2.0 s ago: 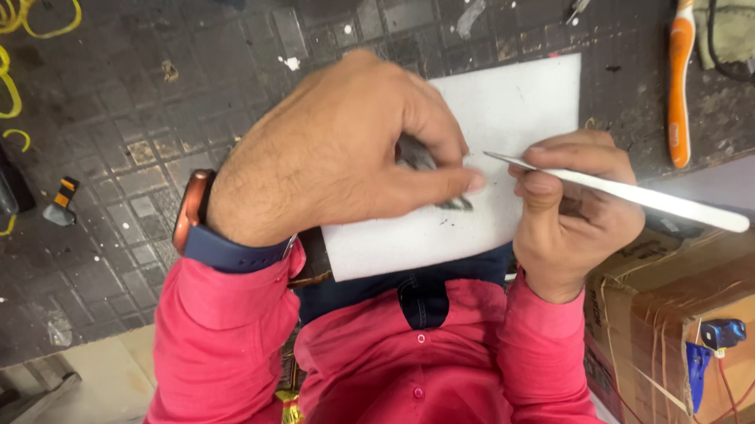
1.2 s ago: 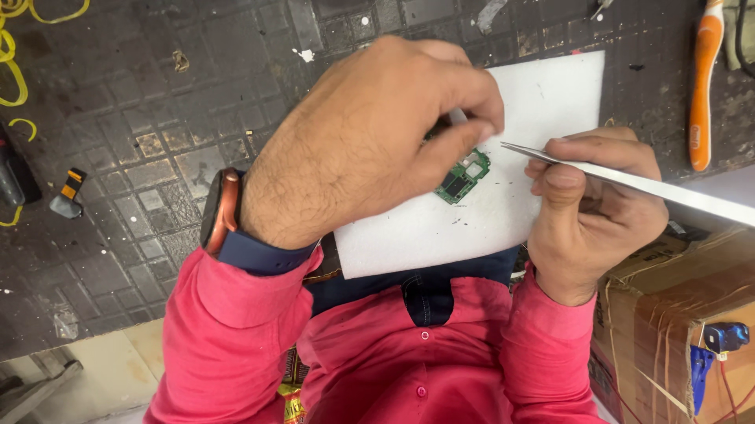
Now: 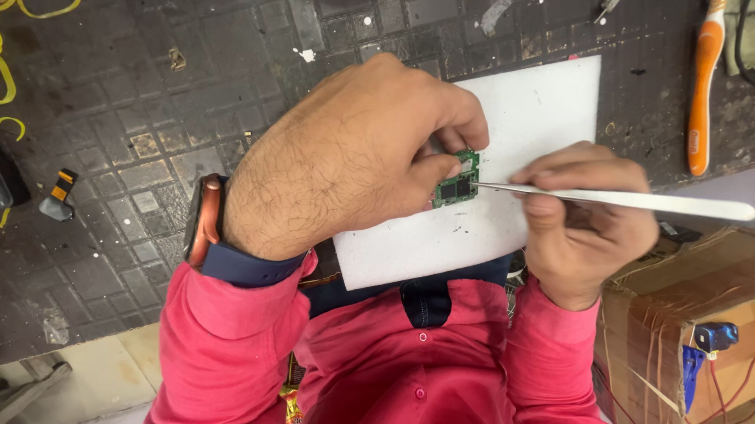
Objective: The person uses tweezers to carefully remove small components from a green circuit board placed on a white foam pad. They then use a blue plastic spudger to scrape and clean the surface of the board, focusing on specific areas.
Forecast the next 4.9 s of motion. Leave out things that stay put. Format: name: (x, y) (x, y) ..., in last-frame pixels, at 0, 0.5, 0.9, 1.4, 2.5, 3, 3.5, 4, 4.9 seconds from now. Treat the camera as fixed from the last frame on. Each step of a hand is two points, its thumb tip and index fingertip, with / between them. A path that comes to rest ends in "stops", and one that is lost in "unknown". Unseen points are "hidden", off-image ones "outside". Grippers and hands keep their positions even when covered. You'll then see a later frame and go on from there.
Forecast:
metal tweezers: (613, 198) (603, 186) (601, 192) (603, 187) (605, 186) (605, 188) (608, 187) (608, 187) (611, 181)
left hand: (452, 161)/(473, 139) (448, 159)/(471, 144) (448, 161)/(469, 146) (452, 165)/(473, 145) (445, 162)/(469, 146) (447, 161)/(468, 148) (444, 161)/(469, 146) (452, 162)/(470, 148) (460, 165)/(460, 149)
right hand: (532, 188)/(556, 178) (508, 180)/(537, 173) (506, 182)/(535, 174) (504, 183)/(531, 176) (504, 178)/(528, 176) (500, 183)/(526, 179) (506, 182)/(528, 179) (506, 185)/(530, 175) (542, 176)/(567, 163)

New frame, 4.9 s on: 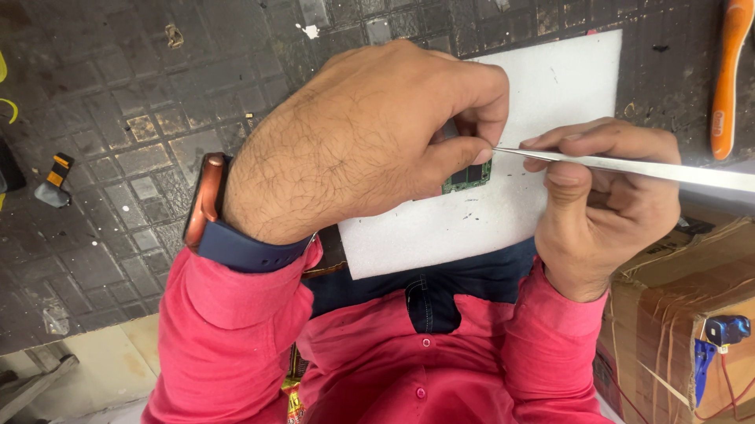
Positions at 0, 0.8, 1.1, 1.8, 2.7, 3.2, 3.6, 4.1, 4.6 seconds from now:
left hand: (469, 149)/(470, 132) (469, 86)/(458, 101) (480, 84)/(464, 82) (484, 119)/(475, 120) (486, 112)/(479, 108) (477, 126)/(473, 115) (469, 134)/(467, 121) (479, 106)/(469, 96) (474, 86)/(447, 110)
right hand: (558, 161)/(583, 148) (563, 158)/(590, 149) (560, 152)/(588, 146) (555, 153)/(587, 144) (550, 142)/(582, 138) (545, 146)/(577, 145) (543, 149)/(576, 147) (558, 148)/(591, 148) (564, 159)/(592, 151)

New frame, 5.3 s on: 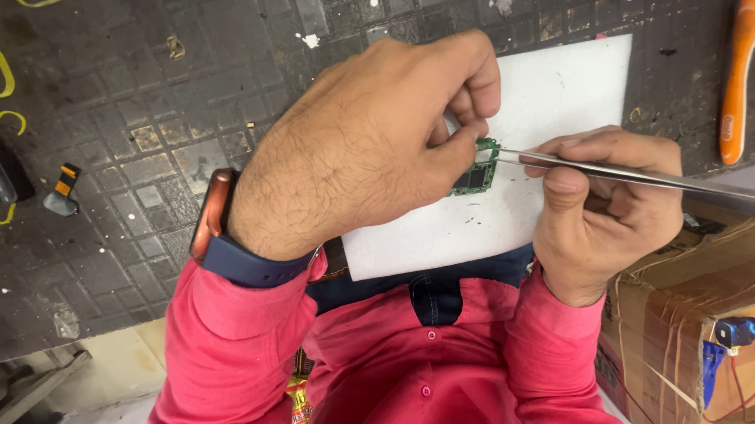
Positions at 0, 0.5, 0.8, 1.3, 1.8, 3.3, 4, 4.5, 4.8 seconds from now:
metal tweezers: (635, 175) (633, 173) (630, 172) (633, 173) (630, 164) (622, 190) (620, 191) (613, 191) (597, 198)
green circuit board: (473, 172) (468, 186) (461, 182) (463, 160) (462, 168) (459, 168) (458, 167) (462, 167) (457, 175)
left hand: (466, 136)/(480, 102) (457, 147)/(469, 115) (458, 153)/(474, 131) (457, 119)/(473, 105) (464, 134)/(475, 120) (461, 133)/(470, 119) (458, 133)/(469, 121) (460, 134)/(474, 118) (461, 144)/(480, 130)
right hand: (554, 169)/(586, 155) (564, 165)/(589, 155) (560, 167)/(591, 154) (555, 166)/(593, 159) (547, 152)/(586, 153) (531, 157)/(566, 166) (524, 161)/(559, 168) (522, 180)/(557, 173) (487, 188)/(529, 176)

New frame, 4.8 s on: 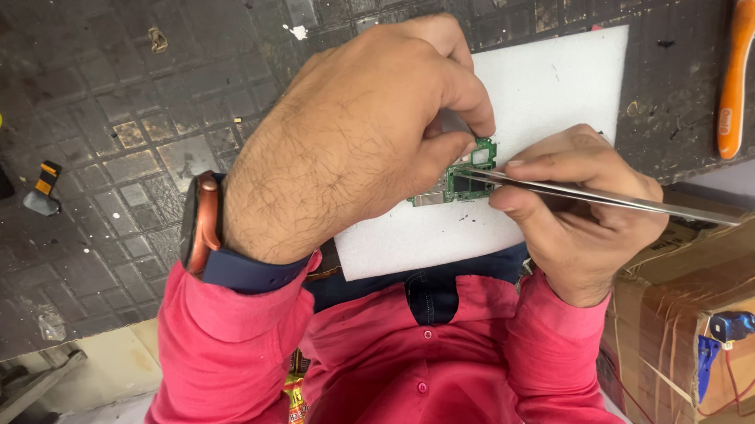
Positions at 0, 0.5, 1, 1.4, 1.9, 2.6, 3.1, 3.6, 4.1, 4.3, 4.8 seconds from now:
metal tweezers: (599, 197) (595, 196) (593, 198) (588, 201) (584, 207) (607, 201) (612, 189) (626, 125) (666, 108) (650, 117) (654, 130)
left hand: (459, 142)/(479, 127) (457, 140)/(469, 127) (456, 136)/(465, 126) (456, 139)/(459, 123) (454, 136)/(457, 119) (459, 134)/(458, 120) (458, 136)/(456, 111) (441, 159)/(451, 117) (432, 157)/(458, 125) stops
right hand: (486, 186)/(530, 173) (481, 177)/(517, 175) (478, 185)/(515, 176) (474, 182)/(510, 175) (475, 186)/(504, 182) (509, 190)/(540, 179) (543, 178)/(560, 168) (573, 133)/(597, 114) (582, 107)/(607, 92) (565, 128)/(586, 111) (568, 131)/(590, 116)

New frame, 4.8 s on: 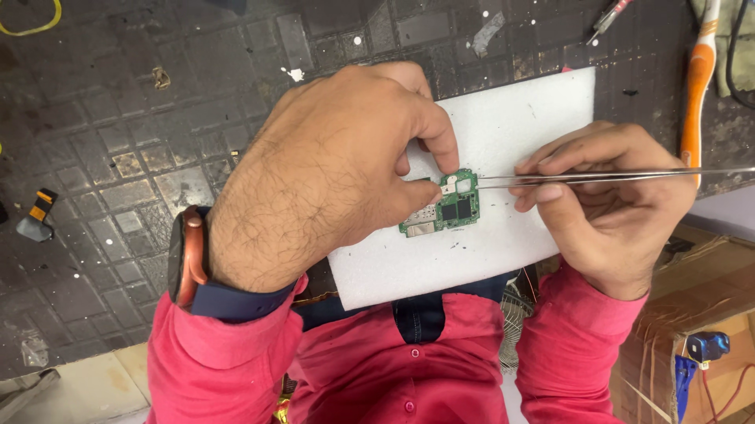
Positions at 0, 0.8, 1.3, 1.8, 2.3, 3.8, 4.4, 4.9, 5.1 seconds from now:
metal tweezers: (616, 175) (611, 175) (609, 175) (607, 172) (607, 171) (599, 169) (567, 198) (496, 201) (497, 195)
right hand: (541, 173)/(561, 160) (536, 171)/(554, 170) (538, 169)/(555, 166) (536, 170)/(553, 164) (534, 169)/(555, 160) (540, 163)/(564, 160) (580, 187)/(580, 157) (509, 260)/(508, 204) (502, 271)/(506, 204)

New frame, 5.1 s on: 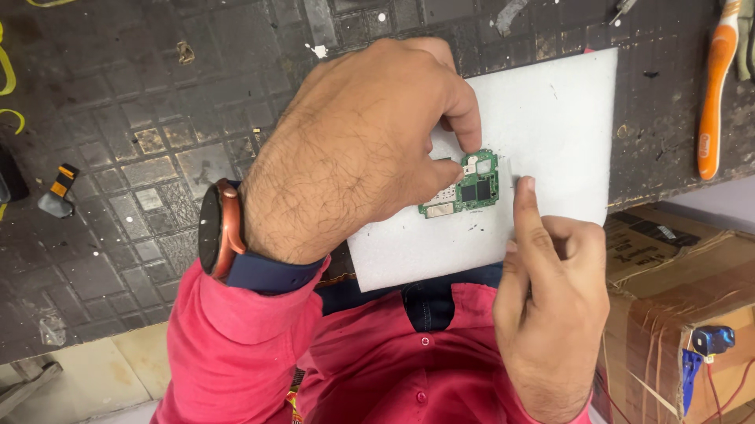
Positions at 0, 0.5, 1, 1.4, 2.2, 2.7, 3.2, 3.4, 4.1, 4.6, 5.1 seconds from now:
metal tweezers: (513, 177) (500, 169) (504, 173) (500, 169) (496, 162) (495, 161) stops
right hand: (516, 254)/(522, 185) (501, 252)/(507, 181) (502, 257)/(514, 185) (497, 261)/(505, 184) (495, 258)/(495, 174) (488, 251)/(495, 173) (485, 247)/(497, 172) stops

